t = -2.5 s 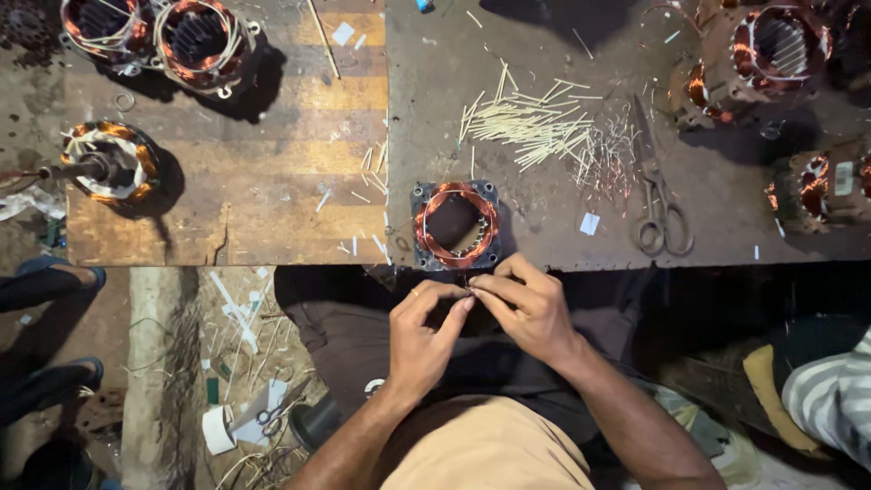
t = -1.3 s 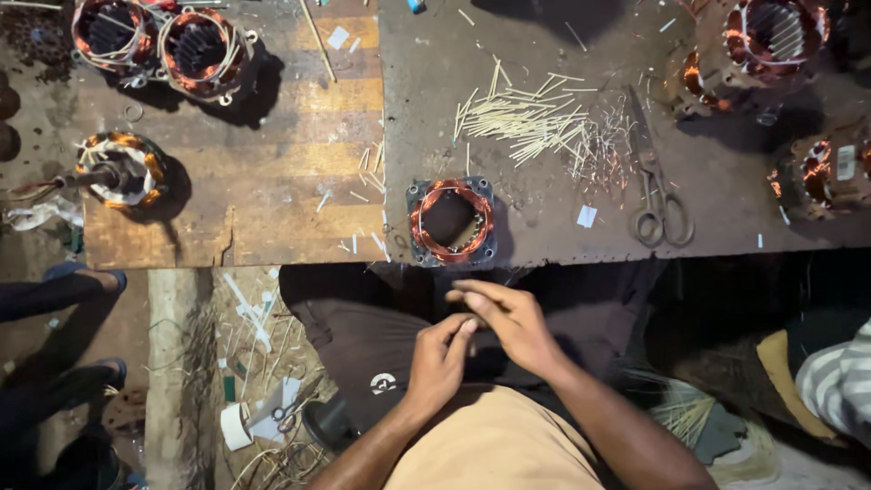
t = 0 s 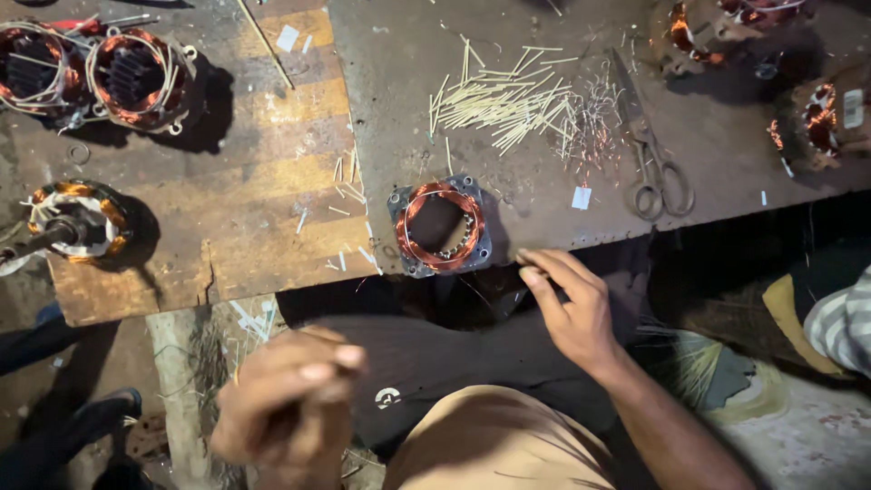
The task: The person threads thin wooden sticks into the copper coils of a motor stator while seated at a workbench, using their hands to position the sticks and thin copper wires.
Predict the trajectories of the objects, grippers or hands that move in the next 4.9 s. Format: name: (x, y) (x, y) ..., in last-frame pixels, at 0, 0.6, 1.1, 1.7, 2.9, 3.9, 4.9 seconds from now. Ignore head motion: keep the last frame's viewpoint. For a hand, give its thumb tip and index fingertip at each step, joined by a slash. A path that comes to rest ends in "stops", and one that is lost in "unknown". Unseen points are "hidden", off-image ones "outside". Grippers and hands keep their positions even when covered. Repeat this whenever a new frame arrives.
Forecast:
small square stator with copper coils: (440, 226) (440, 226) (440, 226) (440, 226) (420, 210) (424, 219) (429, 209)
left hand: (371, 379)/(363, 365) (364, 269)/(338, 237) (453, 287)/(441, 275) (439, 280)/(456, 271) (443, 268)/(451, 250) (406, 265)/(360, 226) (470, 291)/(471, 280)
right hand: (529, 272)/(527, 251) (498, 275)/(493, 259) (470, 273)/(469, 261) (487, 356)/(485, 346) (533, 301)/(531, 300) (471, 317)/(460, 289) (492, 275)/(489, 265)

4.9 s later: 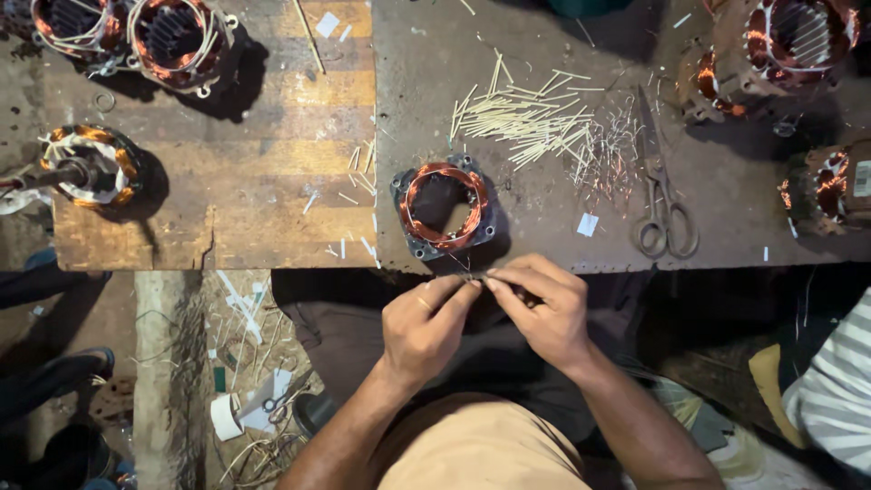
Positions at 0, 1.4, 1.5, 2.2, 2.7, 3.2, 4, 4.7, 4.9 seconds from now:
left hand: (468, 296)/(471, 285) (494, 372)/(508, 350) (481, 405)/(495, 379) (447, 265)/(446, 249) (434, 305)/(426, 299) (442, 315)/(406, 271) (469, 255)/(461, 208) (452, 281)/(443, 264) (462, 285)/(458, 274)
right hand: (492, 284)/(490, 273) (508, 284)/(512, 266) (473, 269)/(486, 250) (489, 232)/(490, 219) (473, 233)/(471, 223) (500, 244)/(493, 221) (540, 302)/(537, 291) (474, 281)/(475, 267) (478, 286)/(477, 272)

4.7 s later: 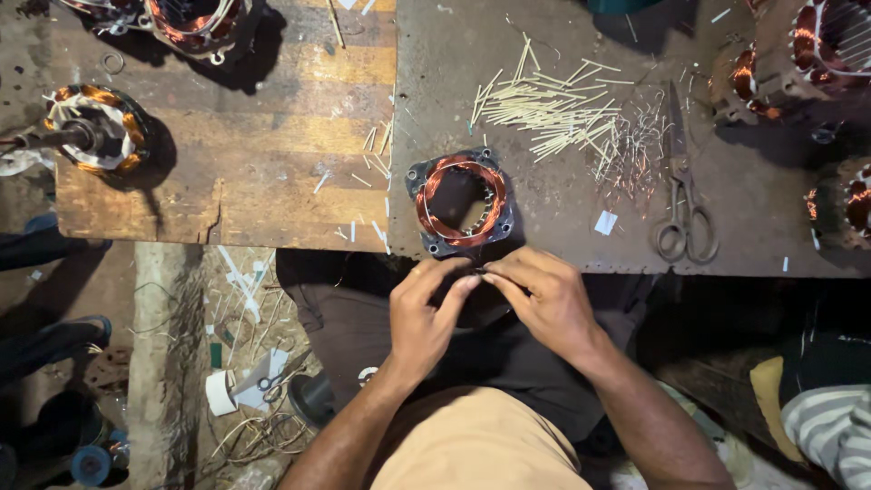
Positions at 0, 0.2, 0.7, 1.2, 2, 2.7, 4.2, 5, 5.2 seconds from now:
left hand: (468, 276)/(460, 259) (477, 282)/(474, 270) (471, 285)/(471, 277) (478, 288)/(492, 278) (459, 272)/(492, 244) (456, 257)/(457, 242) (482, 276)/(499, 252) (469, 283)/(489, 260) (505, 293)/(505, 284)
right hand: (490, 278)/(491, 264) (493, 284)/(493, 269) (492, 287)/(492, 276) (485, 352)/(489, 341) (513, 332)/(511, 325) (518, 325)/(523, 308) (596, 272)/(596, 261) (562, 240)/(564, 230) (555, 279)/(555, 272)

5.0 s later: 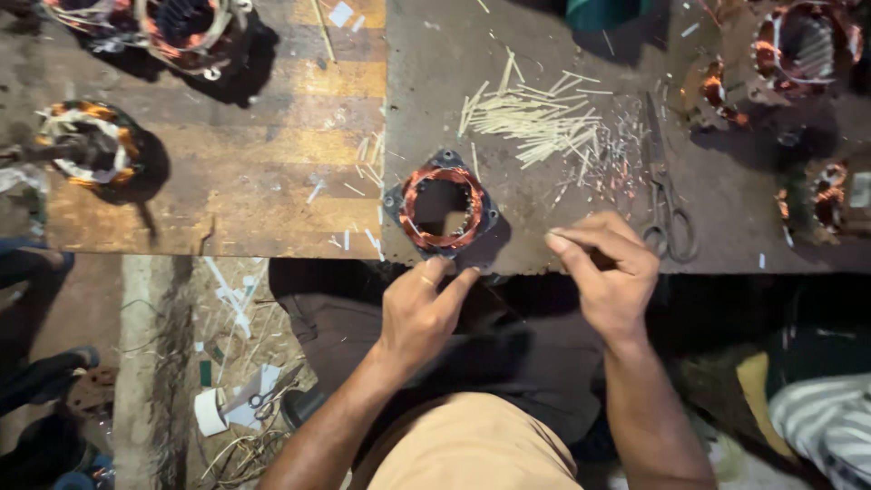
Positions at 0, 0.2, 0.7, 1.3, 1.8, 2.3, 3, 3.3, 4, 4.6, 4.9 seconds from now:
rusty metal scissors: (660, 189) (660, 189) (660, 189) (660, 189) (660, 189) (686, 192) (688, 201) stops
pile of copper wire scraps: (612, 158) (612, 158) (612, 158) (612, 158) (639, 161) (644, 151) (651, 166) stops
left hand: (459, 287)/(478, 264) (495, 296)/(495, 287) (506, 314)/(512, 311) (493, 306)/(500, 292) (492, 302)/(489, 296) (495, 307)/(493, 299) (503, 323)/(505, 314) (505, 319)/(504, 311) (525, 315)/(524, 306) (529, 322)/(528, 312) (529, 323)/(528, 313)
right hand: (549, 243)/(551, 233) (543, 282)/(543, 274) (543, 285)/(534, 271) (525, 325)/(529, 317) (536, 280)/(564, 207) (592, 227)/(622, 183) (541, 134)/(533, 110) (549, 134)/(543, 107) (629, 271)/(664, 238) (610, 356)/(670, 363) (609, 357)/(667, 364)

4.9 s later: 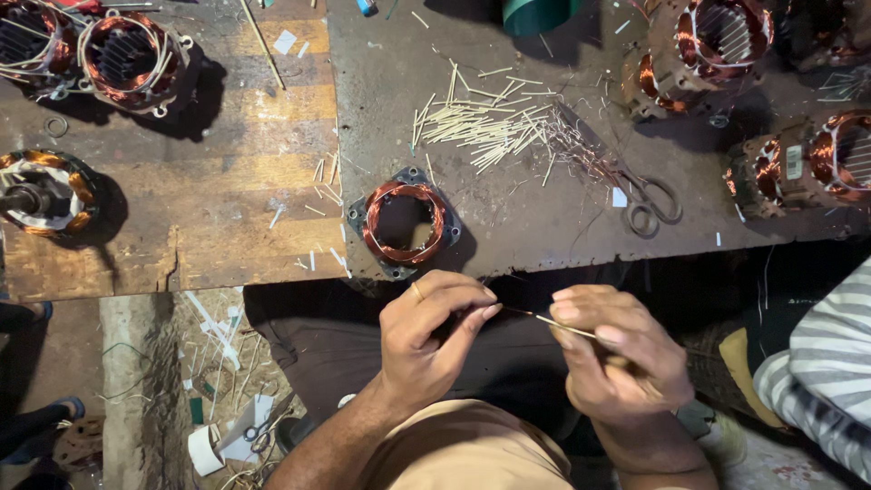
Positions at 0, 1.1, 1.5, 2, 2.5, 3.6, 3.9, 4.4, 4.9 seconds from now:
thin cream stick-like sleeve: (566, 327) (568, 331) (562, 333) (555, 321) (527, 306) (527, 296) (517, 295) (502, 279) (482, 275)
left hand: (489, 307)/(485, 297) (514, 323)/(510, 309) (513, 324)/(509, 311) (508, 316)/(496, 291) (489, 303)/(482, 291) (487, 300)/(489, 281) (489, 299)/(489, 279) (469, 291)/(461, 269) (466, 281)/(461, 247)
right hand: (564, 327)/(613, 322) (567, 332)/(615, 325) (561, 333)/(607, 322) (551, 320)/(588, 311) (524, 306)/(550, 294) (530, 301)/(560, 269) (516, 299)/(542, 264) (502, 283)/(537, 243) (483, 281)/(510, 232)

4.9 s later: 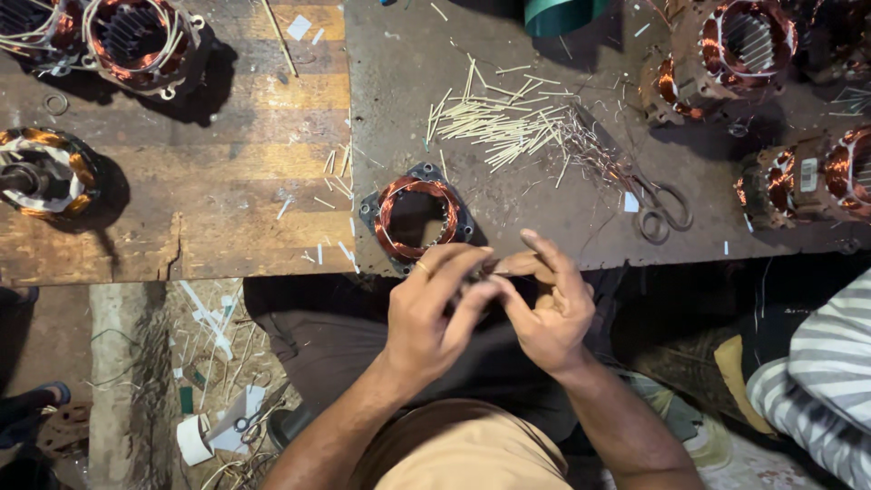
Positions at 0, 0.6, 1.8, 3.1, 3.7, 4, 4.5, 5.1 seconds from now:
thin cream stick-like sleeve: (498, 275) (463, 286) (456, 279) (451, 273) (416, 276) (401, 277) hidden hidden
left hand: (482, 280)/(480, 246) (486, 346)/(492, 338) (458, 294)/(467, 276) (460, 301)/(461, 289) (404, 279)/(318, 234) (426, 299)/(346, 257) (382, 275)/(355, 265) (511, 411)/(513, 436)
right hand: (496, 280)/(528, 232) (487, 284)/(482, 277) (485, 326)/(480, 321) (520, 276)/(514, 274) (471, 266)/(470, 237) (452, 282)/(454, 252) (451, 310)/(447, 298) (528, 125)/(532, 106)

